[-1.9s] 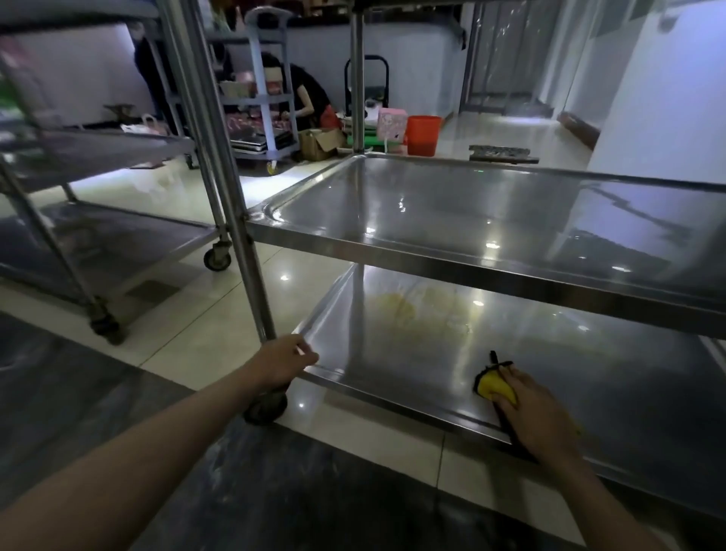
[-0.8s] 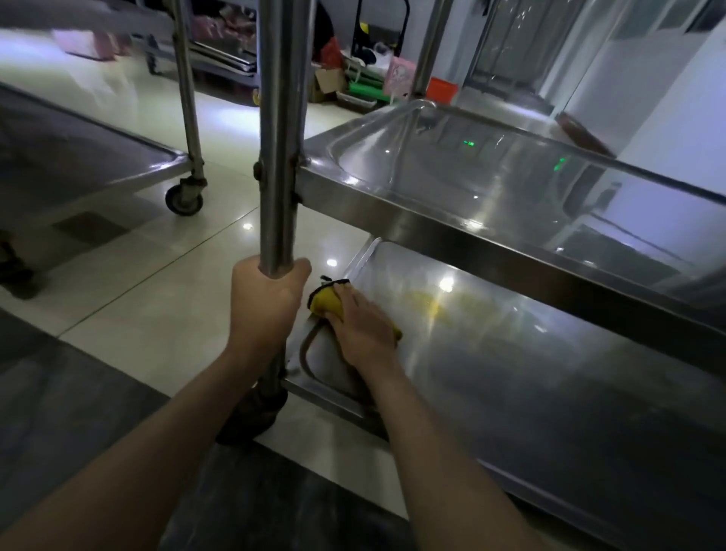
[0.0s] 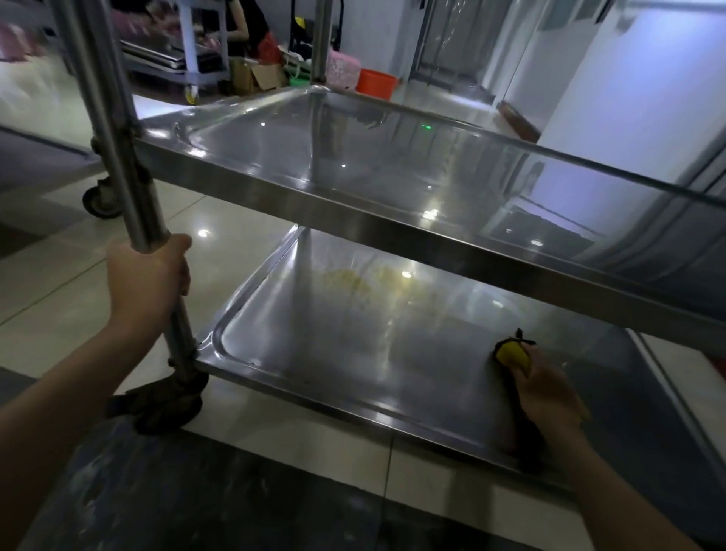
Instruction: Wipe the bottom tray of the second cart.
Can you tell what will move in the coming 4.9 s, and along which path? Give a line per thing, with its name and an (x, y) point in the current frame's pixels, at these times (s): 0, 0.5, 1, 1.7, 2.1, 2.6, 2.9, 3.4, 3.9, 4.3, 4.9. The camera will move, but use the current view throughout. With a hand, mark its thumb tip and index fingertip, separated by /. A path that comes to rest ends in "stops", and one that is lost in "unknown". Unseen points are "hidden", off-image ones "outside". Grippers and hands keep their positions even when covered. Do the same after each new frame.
yellow cloth with black trim: (517, 359) (285, 303) (226, 344) (228, 341) (243, 289) (222, 332) (297, 366) (498, 426) (644, 461) (569, 434) (657, 431)
left hand: (185, 235)/(178, 258) (187, 246)/(178, 259) (186, 246)/(176, 269) (187, 247)/(179, 264) (192, 248)/(178, 271) (187, 245)/(183, 271) (195, 253)/(167, 273) (393, 395)/(371, 373) (497, 441)/(471, 427) (529, 421)/(516, 414) (507, 400)/(499, 398)
right hand: (508, 360)/(523, 345) (278, 304)/(291, 286) (221, 365)/(239, 331) (224, 349)/(237, 320) (226, 295)/(246, 271) (213, 345)/(219, 316) (288, 379)/(299, 344) (495, 437)/(499, 402) (634, 481)/(654, 463) (566, 446)/(578, 416) (654, 437)/(671, 425)

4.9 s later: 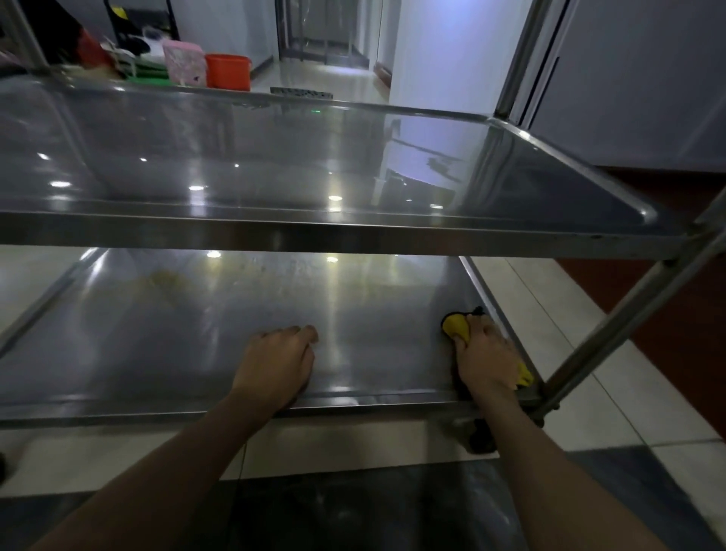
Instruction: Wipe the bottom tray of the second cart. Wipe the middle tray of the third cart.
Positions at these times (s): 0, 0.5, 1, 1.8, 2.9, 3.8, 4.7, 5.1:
yellow cloth with black trim: (463, 329) (249, 340) (104, 397) hidden hidden outside outside outside
left hand: (305, 348)/(307, 348) (216, 340)/(226, 351) (33, 379)/(55, 383) unknown
right hand: (458, 335)/(474, 320) (233, 348)/(242, 336) (70, 396)/(99, 387) unknown

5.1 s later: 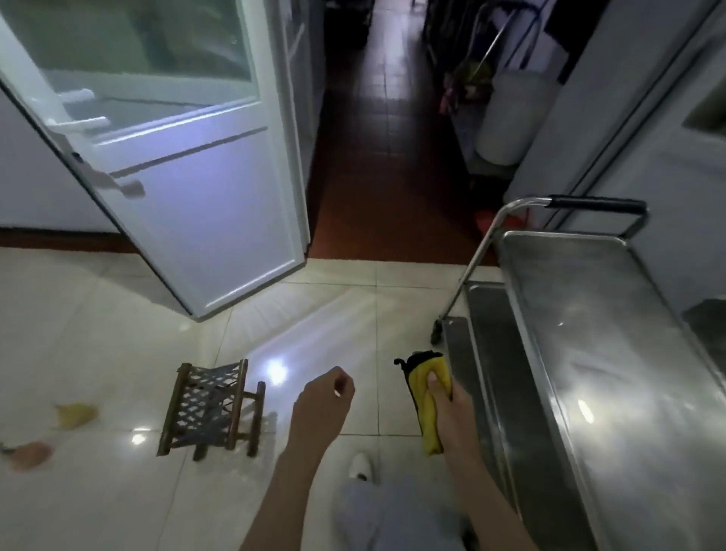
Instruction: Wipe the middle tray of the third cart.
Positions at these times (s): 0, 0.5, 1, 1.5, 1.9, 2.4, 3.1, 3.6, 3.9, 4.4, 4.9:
yellow cloth with black trim: (428, 392) (456, 291) (475, 276) (440, 270) (435, 325) (456, 348) (449, 332) (449, 321) (448, 322) (461, 323) (481, 323)
left hand: (348, 385)/(346, 397) (410, 266)/(408, 272) (443, 239)/(436, 243) (432, 234)/(425, 236) (452, 273)/(455, 272) (474, 281)/(474, 279) stops
right hand: (428, 375)/(422, 378) (463, 279)/(457, 285) (483, 269)/(481, 271) (447, 269)/(445, 268) (437, 323)/(435, 325) (455, 346)/(457, 352) (446, 333)/(454, 330) (444, 320)/(452, 316) (445, 322)/(451, 318) (459, 323)/(466, 320) (478, 320)/(484, 322)

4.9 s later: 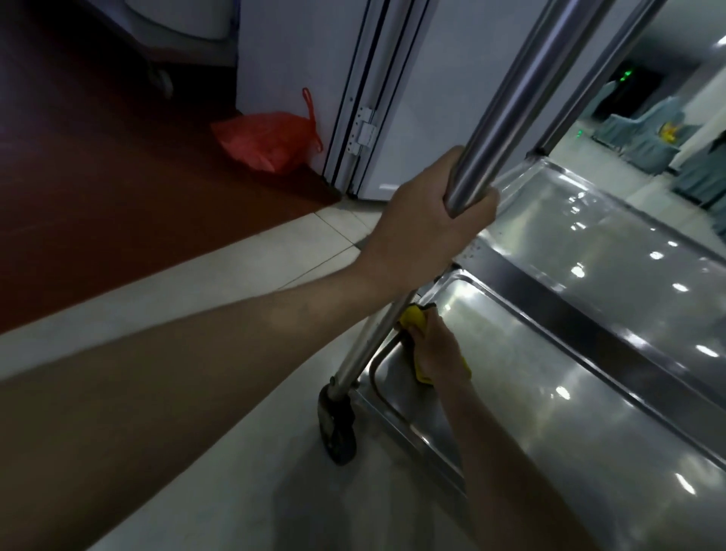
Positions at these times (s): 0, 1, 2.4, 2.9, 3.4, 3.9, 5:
yellow cloth with black trim: (417, 326) (451, 348) (500, 397) (435, 429) (483, 446) (464, 443) (511, 446)
left hand: (492, 193)/(480, 193) (489, 190)/(483, 183) (491, 181)/(473, 175) (466, 239)/(455, 238) (390, 422)/(388, 427) (437, 406)/(443, 386) (452, 402)/(445, 379)
right hand: (409, 325)/(419, 318) (449, 352)/(460, 342) (496, 402)/(506, 390) (431, 441)/(440, 407) (481, 454)/(490, 428) (463, 459)/(476, 421) (509, 456)/(520, 425)

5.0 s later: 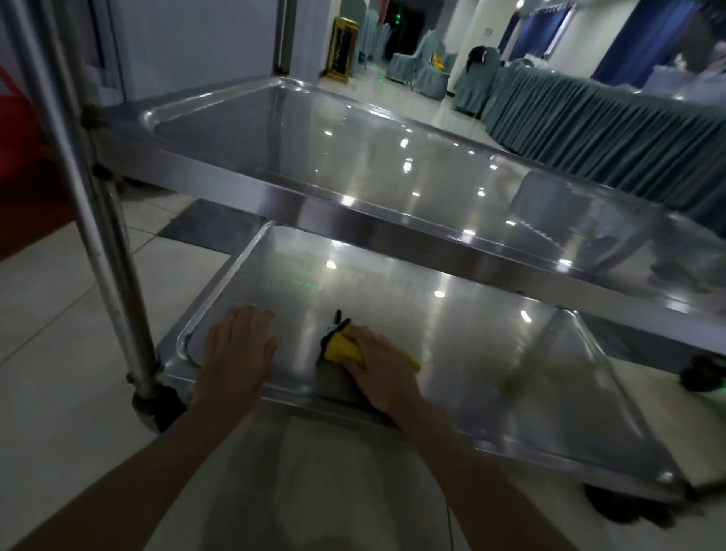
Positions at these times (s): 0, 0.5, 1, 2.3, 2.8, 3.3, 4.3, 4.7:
yellow cloth with black trim: (345, 349) (371, 363) (489, 326) (551, 351) (506, 413) (543, 350) (587, 374) (563, 341)
left hand: (271, 337)/(266, 320) (370, 311)/(359, 296) (391, 358)/(377, 341) (453, 365)/(430, 353) (478, 372)/(458, 357) (504, 386)/(466, 368) (503, 384)/(475, 364) (499, 383)/(476, 361)
right hand: (344, 357)/(348, 328) (371, 370)/(369, 339) (489, 330)/(493, 322) (552, 356)/(554, 350) (510, 425)/(501, 391) (545, 357)/(544, 342) (588, 382)/(593, 372) (561, 345)/(565, 335)

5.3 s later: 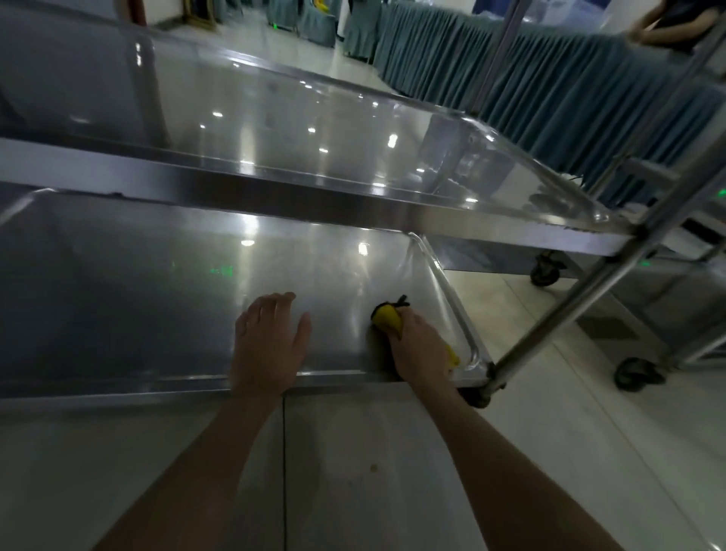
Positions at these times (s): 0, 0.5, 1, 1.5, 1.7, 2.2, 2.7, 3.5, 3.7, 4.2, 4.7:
yellow cloth with black trim: (391, 319) (382, 316) (386, 309) (228, 328) (310, 311) (217, 301) (86, 320) (151, 266) (53, 249) outside outside
left hand: (304, 316)/(289, 301) (296, 313)/(284, 302) (294, 306)/(287, 292) (140, 318)/(148, 299) (90, 323)/(97, 302) (33, 322)/(44, 308) outside outside outside outside outside
right hand: (390, 329)/(398, 314) (380, 325)/(387, 304) (387, 320)/(396, 301) (231, 340)/(238, 305) (302, 313)/(316, 303) (208, 306)/(229, 293) (79, 330)/(102, 296) (142, 268)/(167, 259) (43, 256)/(67, 237) outside outside

